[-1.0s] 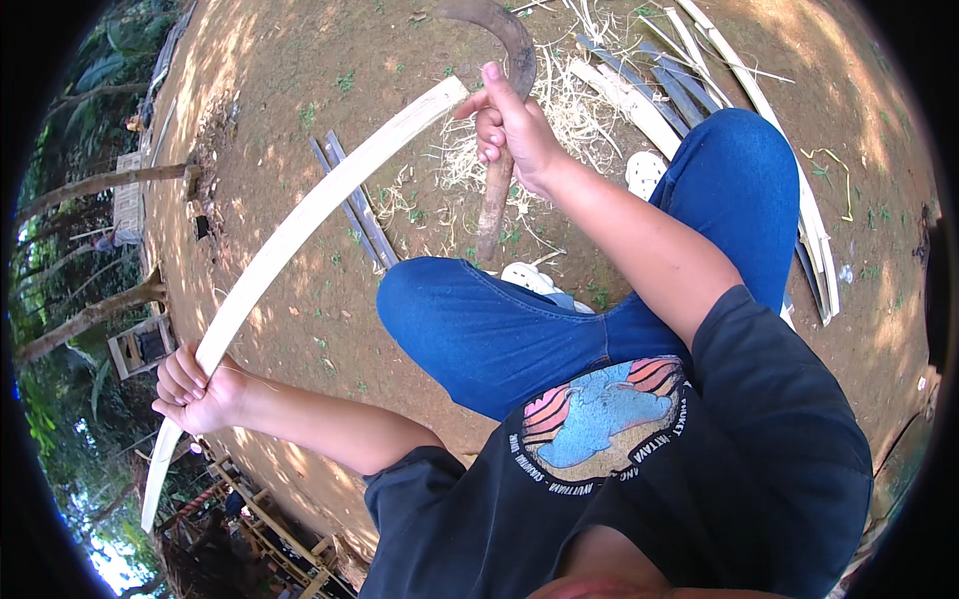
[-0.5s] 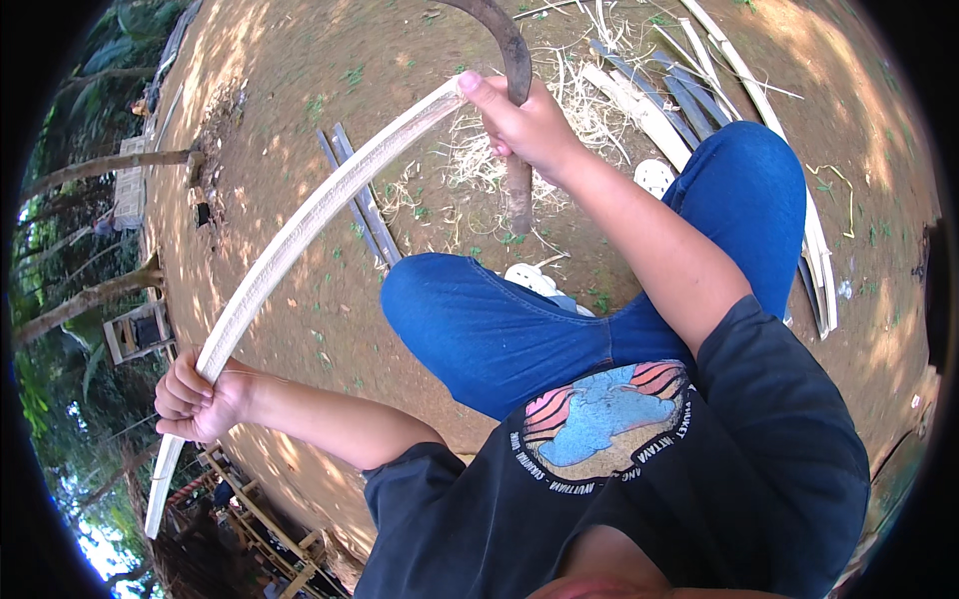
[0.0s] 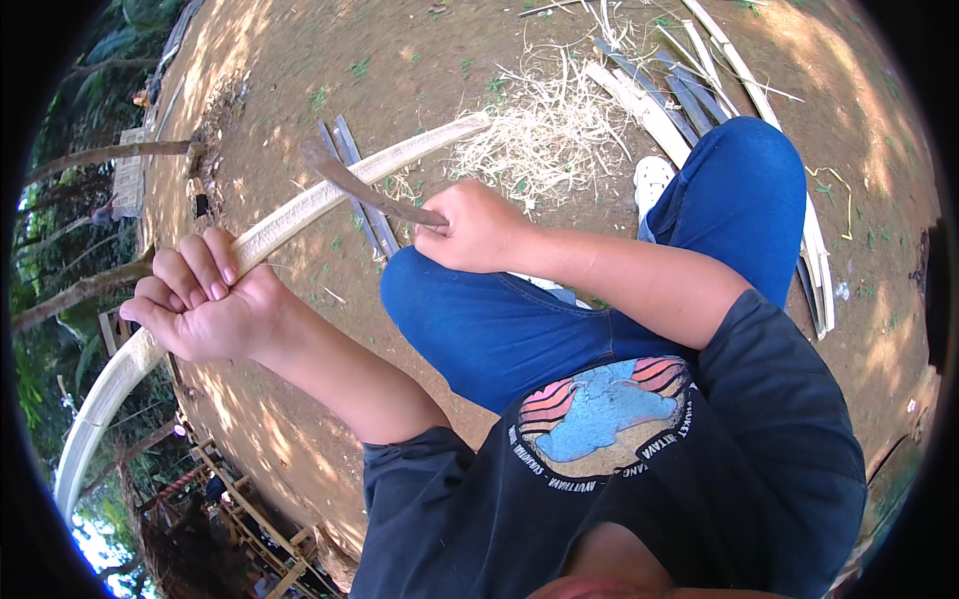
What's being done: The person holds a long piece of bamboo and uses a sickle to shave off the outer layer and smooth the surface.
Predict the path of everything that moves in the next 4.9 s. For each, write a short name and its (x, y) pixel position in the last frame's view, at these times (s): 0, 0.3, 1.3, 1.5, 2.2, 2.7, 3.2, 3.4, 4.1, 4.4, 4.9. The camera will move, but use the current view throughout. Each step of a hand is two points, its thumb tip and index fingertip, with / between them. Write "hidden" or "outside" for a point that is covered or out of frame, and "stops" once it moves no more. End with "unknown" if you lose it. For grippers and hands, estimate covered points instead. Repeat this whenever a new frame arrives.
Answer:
long pale bamboo strip: (246, 250) (259, 230) (218, 254) (220, 251) (206, 247) (240, 239) (250, 224) (247, 226) (241, 234) (224, 236) (181, 296)
curved sickle with wooden handle: (412, 214) (451, 182) (496, 183) (463, 202) (488, 175) (455, 204) (449, 201) (449, 200) (444, 204) (476, 166) (527, 152)
left hand: (119, 314)/(179, 313) (133, 278)/(191, 272) (86, 290)/(138, 304) (95, 286)/(141, 297) (127, 357)/(162, 253) (126, 339)/(171, 259) (104, 294)/(186, 264) (102, 294)/(177, 265) (109, 294)/(182, 274) (85, 311)/(155, 283) (89, 367)/(143, 358)
right hand: (432, 224)/(458, 231) (460, 209)/(485, 215) (494, 198)/(509, 208) (474, 219)/(489, 228) (479, 203)/(497, 210) (462, 234)/(485, 237) (461, 224)/(488, 227) (453, 232)/(485, 227) (455, 224)/(481, 222) (470, 198)/(492, 200) (512, 168)/(529, 178)

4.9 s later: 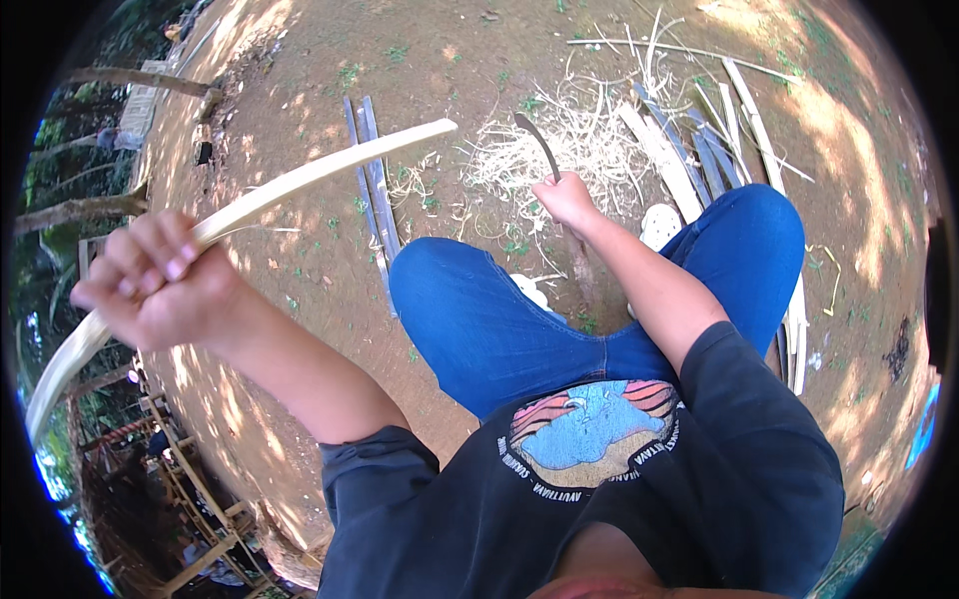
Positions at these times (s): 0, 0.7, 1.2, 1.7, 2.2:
long pale bamboo strip: (204, 231) (171, 273) (174, 272) (205, 244) (397, 112)
curved sickle with wooden handle: (556, 175) (496, 142) (493, 147) (575, 171) (595, 143)
left hand: (77, 284)/(144, 288) (112, 274)/(168, 285) (125, 255)/(173, 266) (167, 219)/(203, 233) (415, 105)/(435, 122)
right hand: (538, 187)/(552, 201) (472, 169)/(497, 174) (477, 174)/(501, 178) (562, 184)/(571, 188) (583, 155)/(581, 159)

